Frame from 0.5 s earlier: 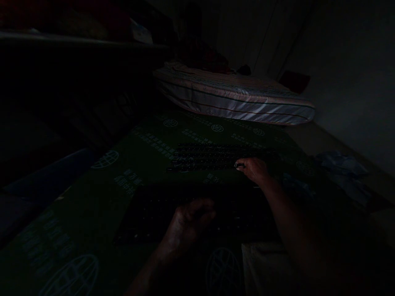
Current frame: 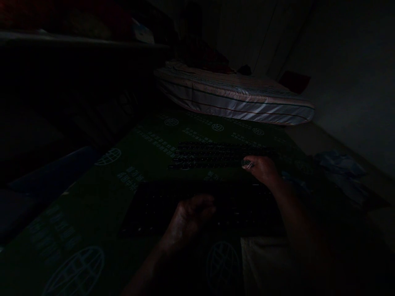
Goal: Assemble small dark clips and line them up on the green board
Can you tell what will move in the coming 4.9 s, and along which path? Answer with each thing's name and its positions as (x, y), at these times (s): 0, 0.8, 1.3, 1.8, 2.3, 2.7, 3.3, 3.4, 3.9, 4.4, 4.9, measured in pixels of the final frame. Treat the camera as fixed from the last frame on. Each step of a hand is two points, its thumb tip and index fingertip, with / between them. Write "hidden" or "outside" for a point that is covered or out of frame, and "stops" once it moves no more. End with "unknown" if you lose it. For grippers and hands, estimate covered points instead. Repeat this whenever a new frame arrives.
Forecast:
wire keycap puller with dark handle: (249, 165) (243, 201) (246, 199) (246, 203) (240, 207) (239, 209) (235, 203) (236, 201) (242, 204) (248, 202) (259, 199)
left hand: (213, 208)/(213, 202) (219, 214)/(222, 216) (219, 212)/(221, 215) (218, 215)/(223, 213) (222, 216)/(225, 213) (229, 216)/(229, 214) (226, 215)/(229, 212) (226, 215)/(230, 212) (228, 217)/(231, 213) (228, 214)/(231, 211) (224, 207)/(224, 203)
right hand: (244, 167)/(242, 161) (224, 201)/(220, 206) (236, 197)/(232, 201) (237, 202)/(235, 208) (228, 205)/(228, 208) (228, 208)/(228, 215) (229, 203)/(228, 205) (231, 201)/(228, 204) (234, 202)/(230, 206) (238, 200)/(234, 208) (251, 196)/(244, 198)

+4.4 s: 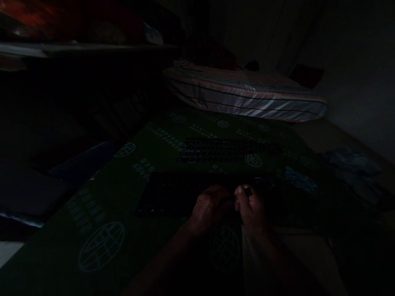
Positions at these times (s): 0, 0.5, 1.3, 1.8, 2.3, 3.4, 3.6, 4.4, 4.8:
wire keycap puller with dark handle: (248, 192) (258, 189) (242, 195) (260, 160) (257, 157) (255, 157) (255, 157) (280, 163) (277, 187)
small black keycap: hidden hidden (225, 192) (249, 160) (247, 158) (245, 158) (245, 159) (248, 157) (248, 157)
left hand: (229, 202)/(232, 200) (226, 195)/(226, 192) (224, 196)/(225, 192) (224, 195)/(225, 188) (224, 197)/(226, 191) stops
right hand: (238, 189)/(235, 197) (250, 185)/(244, 187) (231, 198)/(223, 191) (252, 164)/(249, 159) (250, 161)/(248, 158) (249, 161)/(246, 157) (248, 160)/(246, 157) (270, 161)/(266, 170) (266, 183)/(264, 185)

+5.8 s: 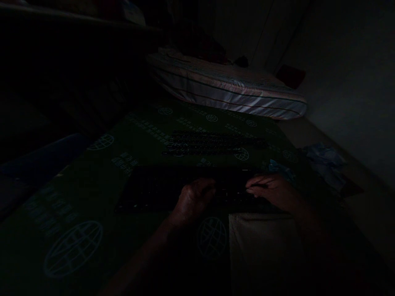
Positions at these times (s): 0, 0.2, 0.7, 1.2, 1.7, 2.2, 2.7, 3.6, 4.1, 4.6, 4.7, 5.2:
wire keycap puller with dark handle: (260, 186) (258, 186) (257, 182) (252, 185) (233, 199) (232, 209) (249, 205) (260, 225) (266, 209) (256, 175) stops
left hand: (213, 190)/(217, 185) (213, 190)/(218, 184) (214, 190)/(217, 185) (224, 196)/(226, 192) (216, 199)/(217, 206) (216, 196)/(220, 202) (240, 235)/(250, 238) (231, 223)/(231, 234) (241, 223)/(242, 221) (238, 191)/(243, 195) (237, 188)/(242, 193) (237, 187)/(239, 188)
right hand: (248, 190)/(246, 190) (246, 190)/(244, 191) (247, 186)/(245, 189) (246, 185)/(242, 185) (244, 200)/(241, 194) (242, 213)/(237, 218) (242, 214)/(244, 207) (250, 230)/(248, 226) (253, 218)/(252, 216) (246, 189)/(248, 184) stops

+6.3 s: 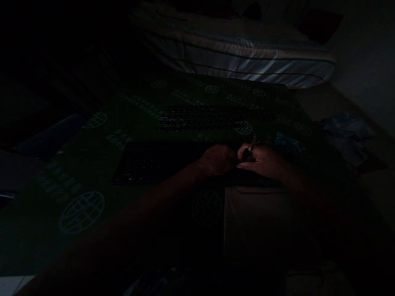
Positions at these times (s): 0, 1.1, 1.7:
left hand: (234, 163)/(234, 169) (239, 173)/(238, 166) (238, 172)/(238, 167)
right hand: (239, 165)/(240, 161) (237, 161)/(239, 164) (239, 154)/(240, 163)

